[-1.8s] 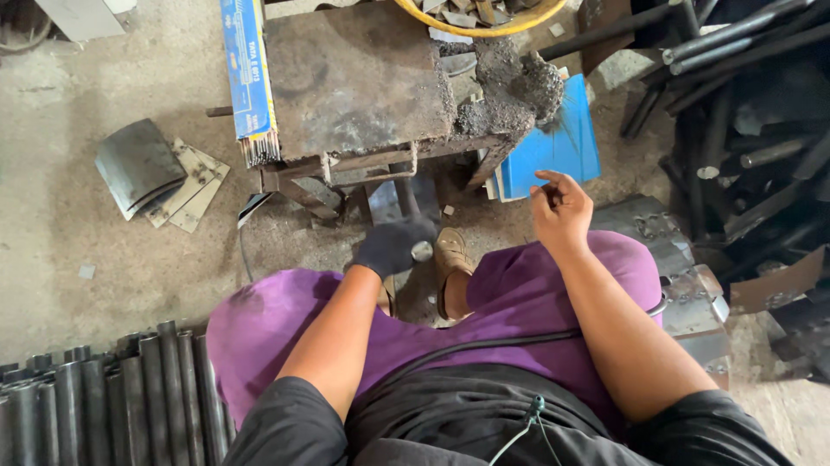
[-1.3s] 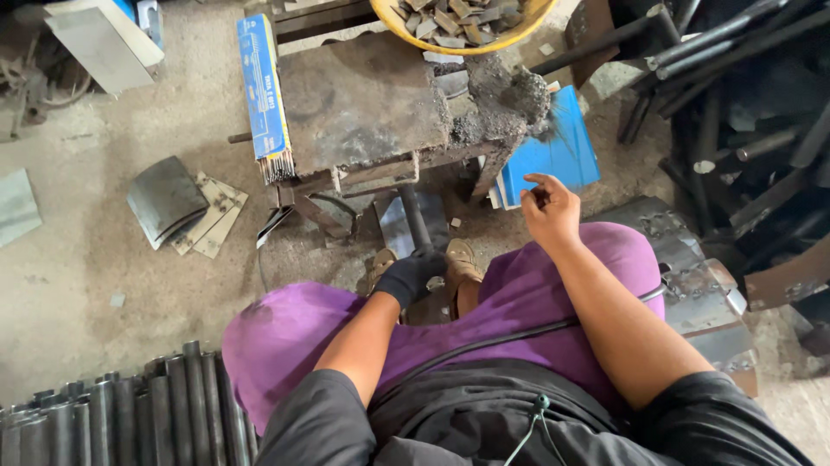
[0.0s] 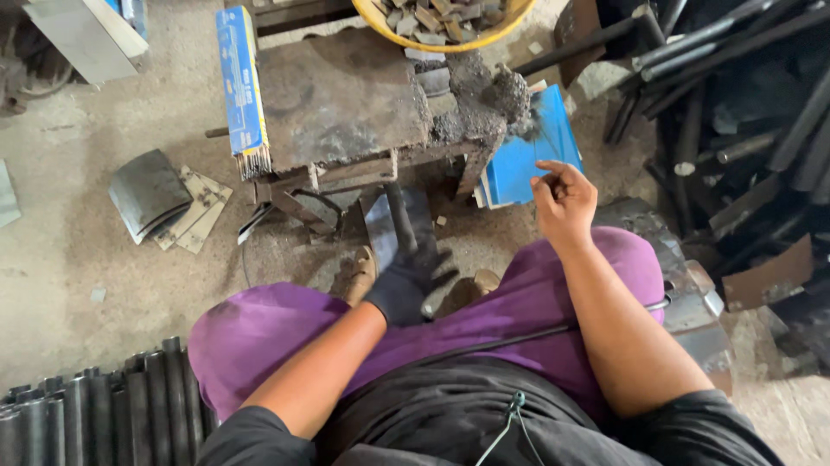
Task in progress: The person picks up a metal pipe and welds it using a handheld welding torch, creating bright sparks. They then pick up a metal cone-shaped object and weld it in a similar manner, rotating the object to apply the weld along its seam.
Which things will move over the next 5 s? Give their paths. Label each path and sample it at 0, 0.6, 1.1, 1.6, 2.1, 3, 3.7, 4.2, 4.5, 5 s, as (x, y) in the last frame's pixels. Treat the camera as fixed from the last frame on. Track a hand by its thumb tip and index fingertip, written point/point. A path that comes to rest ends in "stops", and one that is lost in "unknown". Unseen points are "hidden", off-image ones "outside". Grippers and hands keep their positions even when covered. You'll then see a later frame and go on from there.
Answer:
metal pipe with flat blade plate: (403, 230) (410, 231) (406, 218) (365, 244) (356, 221) (322, 135) (388, 69) (345, 90) (320, 115) (297, 112)
left hand: (432, 321)/(458, 271) (398, 255)/(391, 201) (428, 253)/(431, 247) (365, 141)/(336, 133) unknown
right hand: (537, 182)/(538, 170) (538, 182)/(539, 171) (553, 190)/(556, 178) (583, 186)/(586, 181) (586, 182)/(590, 174) (544, 174)/(549, 163) (512, 82)/(513, 58) (374, 173)/(380, 124) (375, 176)/(388, 120) (378, 166)/(402, 112)

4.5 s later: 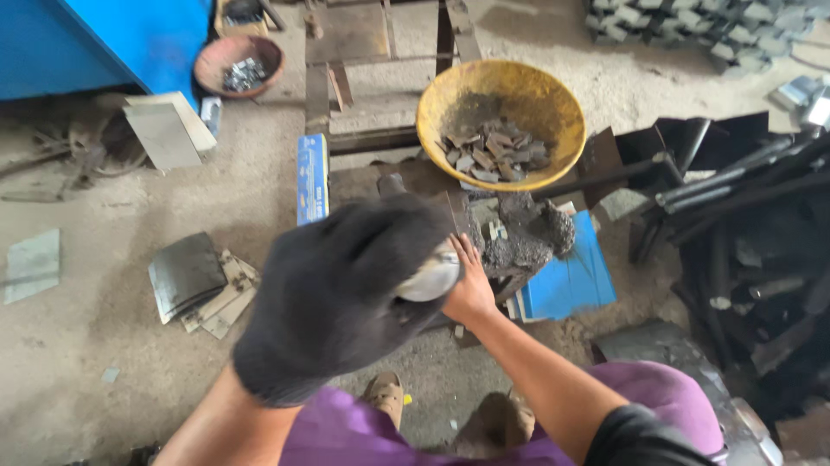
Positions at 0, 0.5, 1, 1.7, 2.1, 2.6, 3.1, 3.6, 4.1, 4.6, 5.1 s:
metal pipe with flat blade plate: (421, 246) (402, 241) (452, 249) (443, 210) stops
welding electrode holder with cable: hidden hidden hidden hidden hidden hidden hidden (702, 418) (684, 369) (666, 211) (505, 235)
small flat metal piece: hidden hidden hidden hidden hidden (434, 275) (399, 318) (403, 299) (402, 299) (408, 252) hidden
left hand: (450, 293)/(446, 226) (413, 301)/(394, 238) (516, 243)/(515, 185) (326, 301)/(314, 293) (363, 308)/(355, 300) (411, 335)/(403, 308) (423, 336)/(419, 329) (405, 309)/(408, 311) (405, 311)/(409, 311) (412, 264)/(403, 269) (423, 222)/(420, 215)
right hand: (426, 287)/(443, 239) (429, 278)/(457, 234) (450, 264)/(465, 236) (505, 182)/(511, 174) (513, 181)/(512, 170) (460, 264)/(460, 259) (489, 315)/(490, 296) (687, 401)/(689, 423) (684, 371)/(691, 360) (720, 211)/(655, 208) (522, 228)/(504, 243)

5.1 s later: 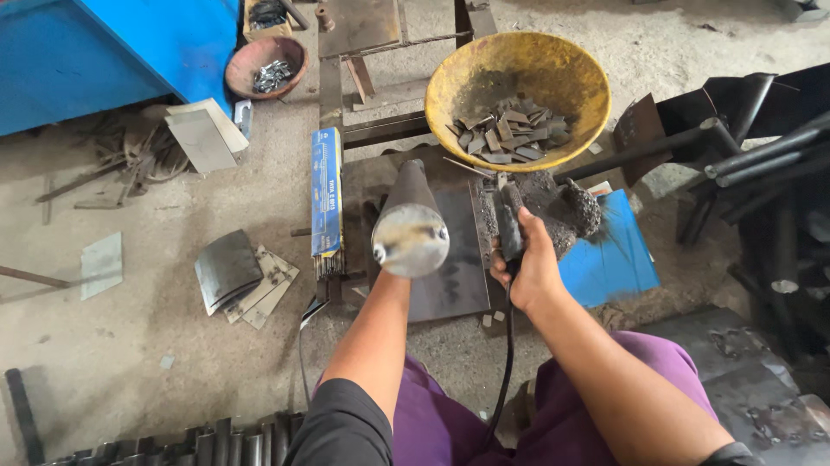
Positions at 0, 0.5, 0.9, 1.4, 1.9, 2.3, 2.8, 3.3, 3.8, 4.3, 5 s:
welding electrode holder with cable: (508, 220) (496, 220) (488, 221) (475, 223) (470, 220) (471, 219) (463, 226) (464, 226) (466, 228) (499, 201) (538, 221)
left hand: (427, 210)/(425, 202) (427, 184)/(431, 175) (422, 171)/(417, 152) (420, 179)/(419, 166) (421, 180)/(419, 163) (422, 189)/(419, 170) (427, 180)/(424, 161) (431, 182)/(428, 160) (431, 190)/(428, 168) (420, 230)/(418, 209) (416, 199)/(390, 140)
right hand: (527, 211)/(508, 228) (511, 212)/(495, 229) (500, 213)/(489, 230) (477, 220)/(470, 223) (465, 228)/(468, 215) (473, 220)/(465, 224) (470, 221)/(462, 233) (472, 222)/(459, 238) (474, 222)/(460, 248) (482, 222)/(509, 201) (523, 254)/(551, 215)

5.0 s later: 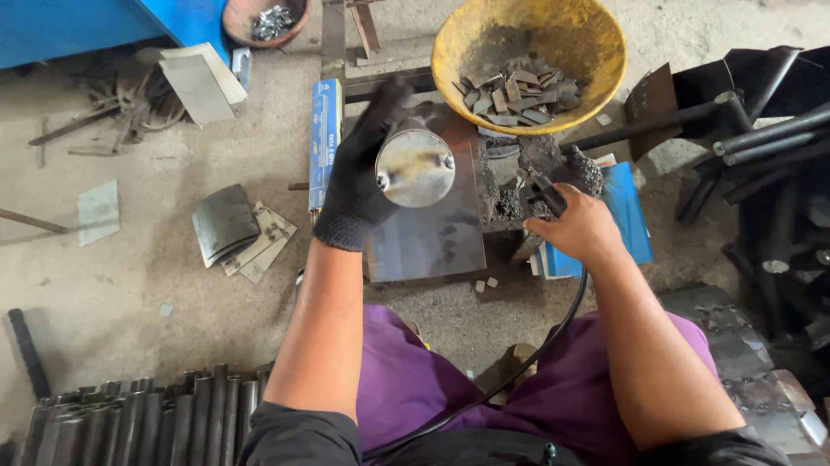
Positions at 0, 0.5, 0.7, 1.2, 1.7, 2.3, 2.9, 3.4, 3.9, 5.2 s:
metal pipe with flat blade plate: (415, 168) (389, 160) (386, 157) (391, 160) (383, 163) (368, 168) (363, 166) (360, 166) (356, 168) (352, 168)
welding electrode holder with cable: (545, 192) (559, 179) (538, 169) (477, 185) (477, 188) (469, 188) stops
left hand: (421, 164)/(396, 101) (422, 168)/(404, 132) (424, 165)/(408, 135) (431, 169)/(422, 141) (427, 167)/(419, 136) (415, 173)/(407, 140) (413, 172)/(403, 137) (413, 172)/(396, 141) stops
right hand: (528, 225)/(559, 186) (539, 213)/(576, 175) (517, 201)/(550, 164) (460, 213)/(494, 175) (466, 203)/(489, 186) (453, 217)/(483, 182) (454, 217)/(481, 185) (454, 215)/(480, 184) (454, 220)/(480, 188) (453, 222)/(477, 190)

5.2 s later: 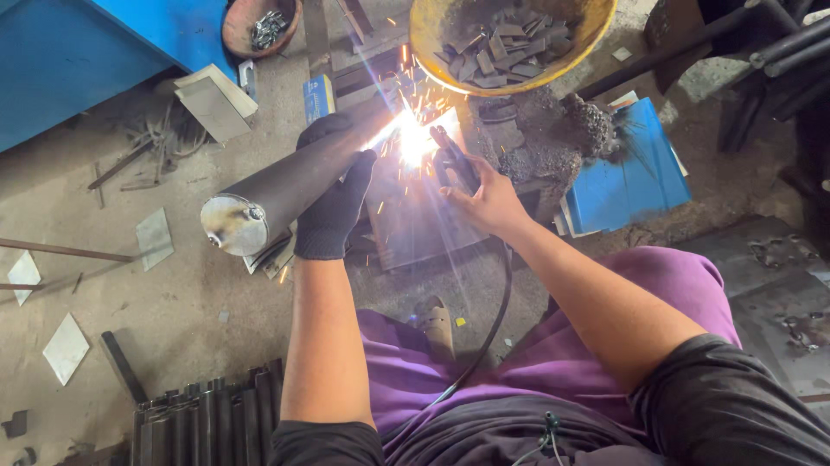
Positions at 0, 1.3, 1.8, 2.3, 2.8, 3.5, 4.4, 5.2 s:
metal pipe with flat blade plate: (318, 166) (318, 168) (321, 165) (321, 165) (320, 167) (326, 170) (328, 166) (362, 143)
welding electrode holder with cable: (454, 160) (452, 165) (452, 166) (451, 167) (474, 142) (461, 162) (453, 168) (485, 149)
left hand: (372, 157)/(353, 135) (372, 158)/(360, 138) (378, 156)/(360, 134) (377, 155)/(359, 135) (378, 155)/(356, 129) (383, 163)/(357, 135) (390, 159)/(367, 137) (374, 185)/(354, 178)
right hand: (445, 195)/(468, 157) (444, 200)/(465, 160) (444, 201)/(465, 161) (444, 201)/(462, 159) (461, 171)/(486, 140) (471, 150)/(463, 165) (455, 152)/(449, 156) (481, 146)/(485, 151)

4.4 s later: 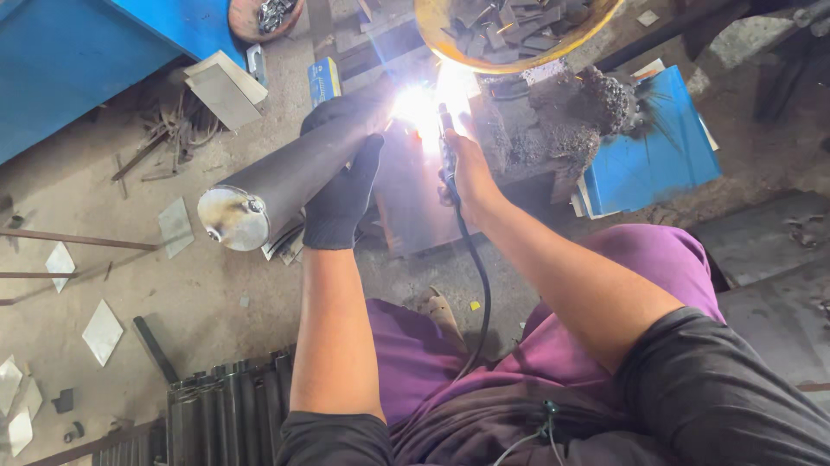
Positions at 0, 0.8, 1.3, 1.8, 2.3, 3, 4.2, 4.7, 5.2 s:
metal pipe with flat blade plate: (318, 153) (354, 127) (444, 67) (460, 67) (452, 51) (458, 44) (468, 30) (470, 26) (471, 20)
welding electrode holder with cable: (449, 149) (481, 128) (450, 147) (406, 163) (420, 164) (416, 157) (439, 155) (429, 154) (446, 150)
left hand: (381, 142)/(356, 120) (369, 170)/(349, 164) (414, 229)/(417, 241) (426, 234)/(424, 247) (420, 234)/(426, 245) (427, 232)/(432, 242) (427, 229)/(428, 243) (428, 236)/(429, 244) (431, 237)/(436, 244)
right hand: (450, 132)/(444, 137) (476, 125)/(482, 130) (466, 167)/(458, 133) (428, 183)/(410, 162) (429, 176)/(419, 159) (439, 177)/(418, 156) (448, 165)/(447, 148) (444, 170)/(430, 148) (461, 168)/(446, 143)

